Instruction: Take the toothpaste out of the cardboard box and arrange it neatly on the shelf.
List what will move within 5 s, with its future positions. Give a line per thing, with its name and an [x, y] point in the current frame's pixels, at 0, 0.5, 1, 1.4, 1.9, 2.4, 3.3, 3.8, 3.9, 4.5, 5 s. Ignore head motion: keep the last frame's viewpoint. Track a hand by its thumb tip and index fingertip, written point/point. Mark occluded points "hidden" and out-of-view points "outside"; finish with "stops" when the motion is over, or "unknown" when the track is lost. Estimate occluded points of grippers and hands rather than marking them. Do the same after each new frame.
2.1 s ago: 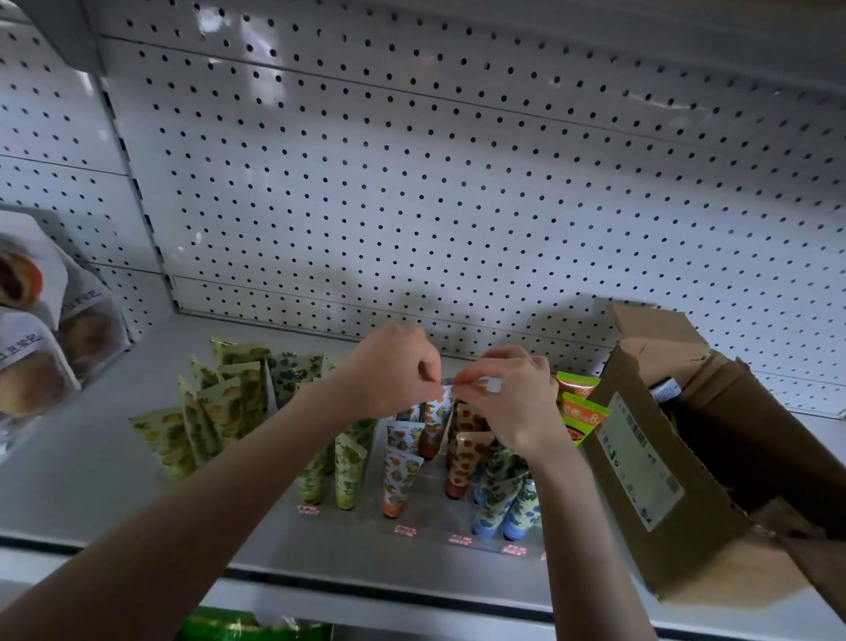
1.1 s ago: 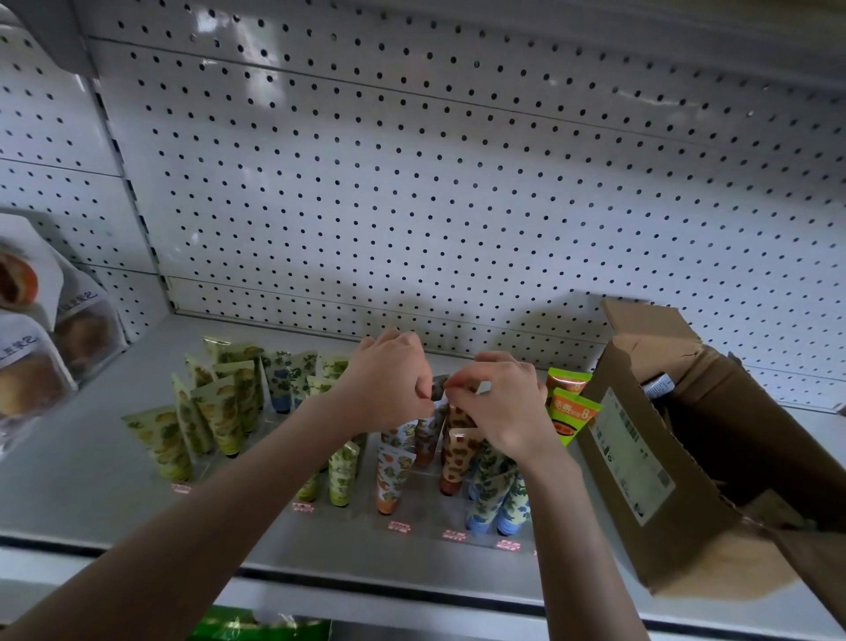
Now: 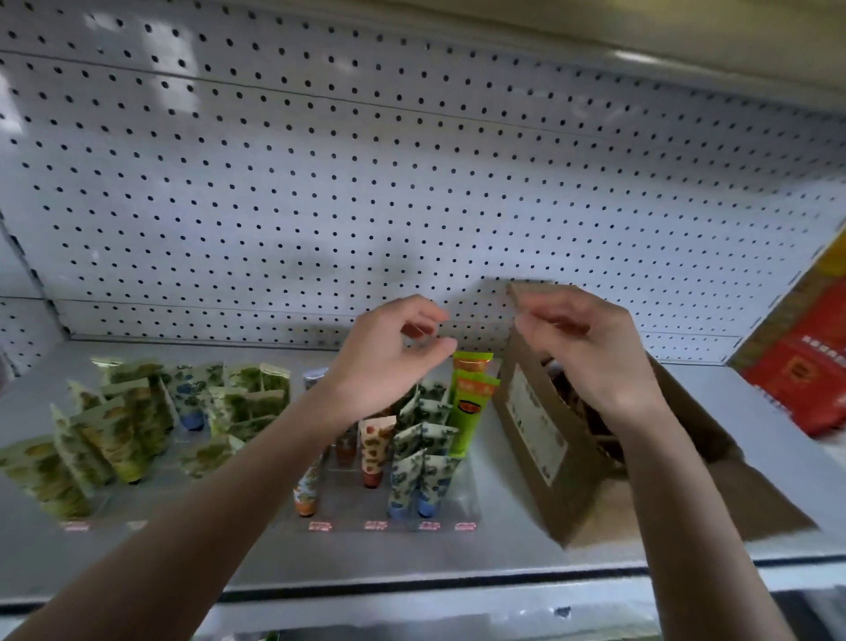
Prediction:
light blue tube with orange fruit print: [564, 360] [564, 360] [562, 373] [558, 373] [583, 323] [553, 309] [347, 413] [343, 435] [343, 438] [342, 455] [345, 456]
left hand: [449, 335]/[446, 315] [560, 357]/[556, 337] [556, 347]/[558, 330] [545, 344]/[540, 328] [547, 350]/[546, 334] [552, 332]/[551, 315] [342, 378]/[343, 373] [333, 399]/[334, 407] [336, 400]/[335, 409] [339, 414]/[336, 419] [345, 417]/[332, 423]
right hand: [511, 316]/[511, 304] [609, 347]/[604, 341] [577, 344]/[576, 353] [569, 346]/[572, 354] [612, 319]/[617, 306] [590, 272]/[593, 260] [361, 372]/[352, 366] [355, 402]/[345, 399] [351, 405]/[345, 404] [346, 409]/[338, 410] [353, 400]/[345, 398]

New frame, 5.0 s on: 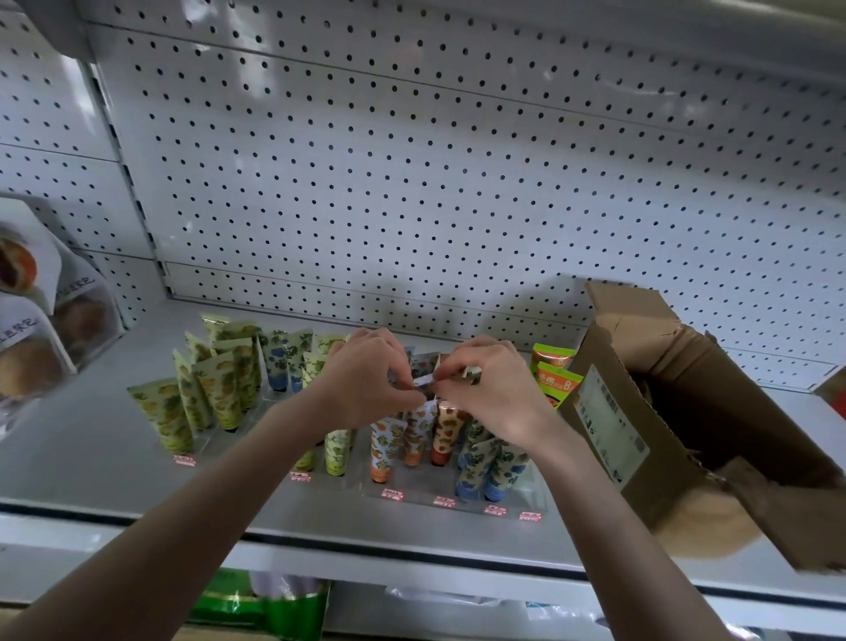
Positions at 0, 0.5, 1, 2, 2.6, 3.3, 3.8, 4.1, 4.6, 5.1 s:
cream strawberry-print tube: hidden hidden hidden [650, 427] [634, 362] [462, 395] [453, 432] [445, 442] [444, 455] [445, 457]
left hand: [425, 394]/[414, 397] [514, 349]/[511, 340] [661, 372]/[657, 352] [662, 370]/[668, 358] [652, 387]/[660, 363] [475, 370]/[478, 360] [460, 400]/[455, 405] [450, 410]/[440, 414] [451, 422]/[442, 431] [449, 423]/[443, 434]
right hand: [434, 379]/[426, 376] [581, 330]/[577, 321] [713, 354]/[715, 345] [686, 404]/[683, 415] [702, 318]/[685, 339] [499, 357]/[486, 378] [466, 398]/[469, 394] [459, 406]/[464, 408] [464, 412]/[460, 412] [464, 413]/[459, 414]

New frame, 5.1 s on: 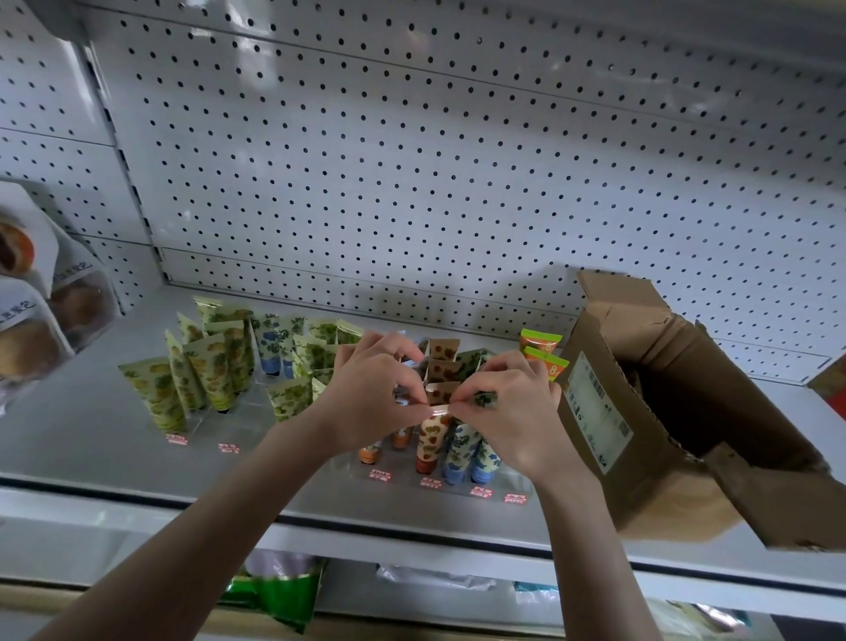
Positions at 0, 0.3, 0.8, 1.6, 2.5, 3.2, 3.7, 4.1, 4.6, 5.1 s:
cream strawberry-print tube: hidden hidden hidden hidden hidden hidden hidden [718, 384] [682, 344] [534, 334]
left hand: [434, 405]/[427, 415] [436, 410]/[428, 417] [438, 413]/[429, 419] [561, 371]/[562, 351] [679, 383]/[681, 363] [661, 371]/[666, 357] [648, 370]/[653, 356] [668, 373]/[671, 355] [675, 368]/[663, 337] [538, 359]/[533, 344]
right hand: [449, 395]/[444, 396] [449, 399]/[445, 399] [456, 391]/[451, 389] [643, 346]/[643, 337] [739, 367]/[741, 355] [703, 434]/[679, 422] [699, 440]/[671, 428] [725, 360]/[727, 357] [716, 298]/[716, 314] [557, 309]/[563, 296]

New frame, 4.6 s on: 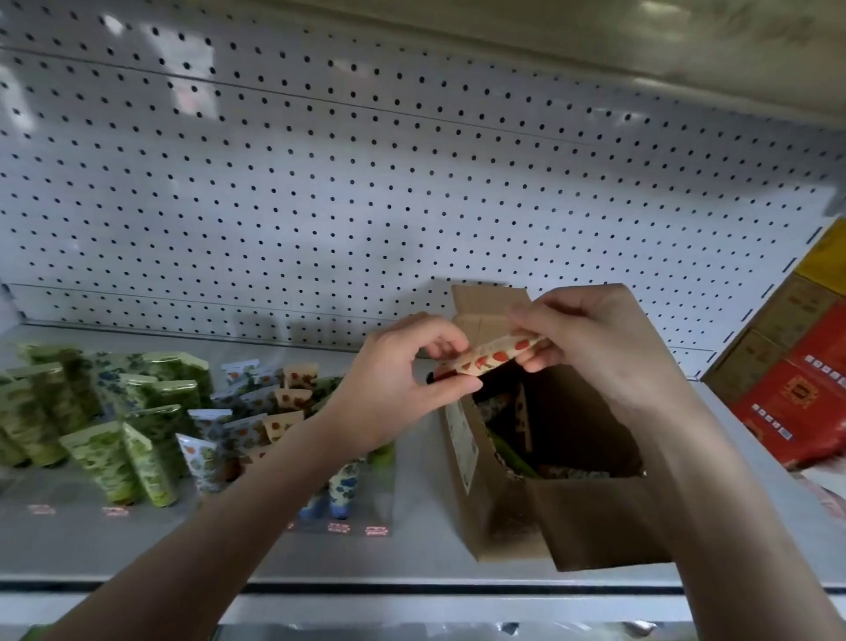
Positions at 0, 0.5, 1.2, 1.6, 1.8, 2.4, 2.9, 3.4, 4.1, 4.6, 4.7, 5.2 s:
cream strawberry-print tube: [486, 357] [324, 358] [224, 394] [273, 428] [324, 437] [343, 459] [346, 456] [344, 453] [321, 433] [232, 408] [215, 404] [176, 412]
blueberry-print tube with blue end: [312, 506] [312, 506] [312, 506] [312, 506] [312, 506] [304, 488] [302, 489] [303, 488] [227, 416] [20, 369] [7, 378] [51, 389]
left hand: [483, 381]/[474, 350] [329, 386]/[332, 369] [224, 356]/[230, 346] [271, 389]/[283, 376] [280, 427]/[285, 419] [300, 462]/[289, 457] [303, 459]/[294, 458] [306, 454]/[297, 456] [218, 368]/[208, 370] [13, 304]/outside [4, 317]/outside [46, 338]/[36, 346]
right hand: [511, 308]/[509, 324] [344, 330]/[344, 316] [253, 355]/[241, 338] [299, 387]/[279, 381] [344, 400]/[340, 385] [368, 419]/[360, 411] [369, 417]/[363, 409] [367, 415]/[361, 406] [346, 391]/[336, 388] [262, 357]/[242, 350] [247, 352]/[226, 346] [205, 365]/[188, 360]

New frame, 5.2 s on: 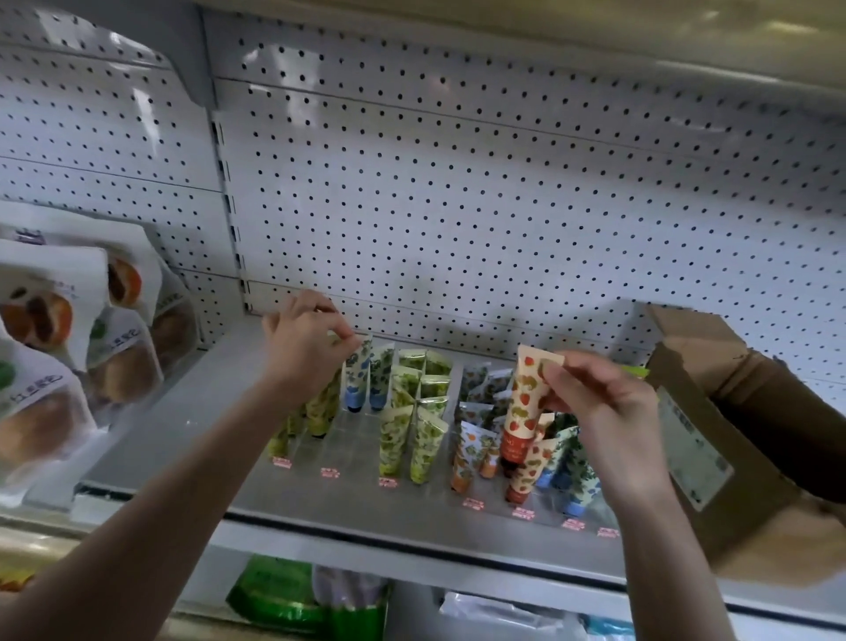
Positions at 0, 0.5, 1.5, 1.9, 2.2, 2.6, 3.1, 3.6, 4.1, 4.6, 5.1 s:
cream strawberry-print tube: [525, 403] [512, 401] [538, 406] [616, 424] [652, 440] [665, 452] [662, 446] [598, 425] [517, 417] [506, 420] [514, 417]
blueberry-print tube with blue end: [357, 373] [354, 387] [351, 394] stops
blueberry-print tube with blue end: [554, 459] [554, 459] [554, 459] [554, 459] [554, 459] [555, 458] [563, 434] [500, 342] [359, 353] [367, 385] [374, 389]
left hand: [358, 331]/[351, 337] [364, 345]/[352, 346] [376, 337]/[371, 337] [496, 347]/[494, 344] [575, 394]/[570, 392] [586, 419]/[577, 415] [580, 390]/[573, 395] [508, 290]/[502, 296] [359, 296]/[351, 301] [373, 341]/[364, 346] [382, 346]/[373, 350]
right hand: [549, 366]/[539, 361] [534, 363]/[525, 357] [558, 368]/[550, 364] [639, 387]/[634, 380] [675, 399]/[672, 394] [685, 413]/[682, 407] [683, 409]/[675, 401] [618, 385]/[612, 379] [535, 373]/[532, 367] [524, 379]/[518, 374] [533, 379]/[525, 370]

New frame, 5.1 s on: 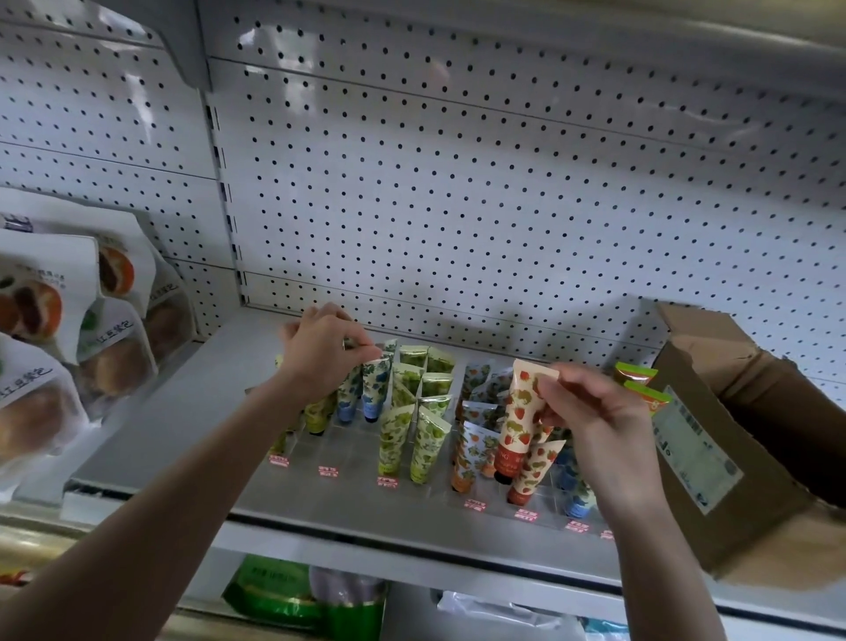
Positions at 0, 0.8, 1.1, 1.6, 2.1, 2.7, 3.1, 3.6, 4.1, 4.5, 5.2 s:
cream strawberry-print tube: [521, 419] [563, 424] [630, 442] [681, 459] [680, 460] [618, 429] [516, 421] [472, 432] [475, 434] [482, 433] [623, 448]
blueberry-print tube with blue end: hidden hidden hidden [563, 439] [561, 433] [533, 345] [383, 336] [341, 397] [340, 409] [338, 411] [344, 400]
left hand: [383, 343]/[374, 347] [426, 325]/[420, 325] [526, 349]/[522, 348] [595, 400]/[576, 396] [575, 392]/[565, 392] [534, 290]/[527, 299] [387, 270]/[368, 278] [355, 340]/[337, 344] [358, 366]/[343, 363] [359, 364]/[342, 361] [547, 353]/[538, 351]
right hand: [542, 380]/[533, 371] [583, 385]/[581, 383] [653, 403]/[644, 394] [701, 420]/[699, 414] [702, 422]/[694, 414] [638, 388]/[633, 383] [535, 378]/[529, 369] [486, 385]/[488, 383] [491, 390]/[484, 380] [499, 389]/[496, 382] [641, 409]/[636, 404]

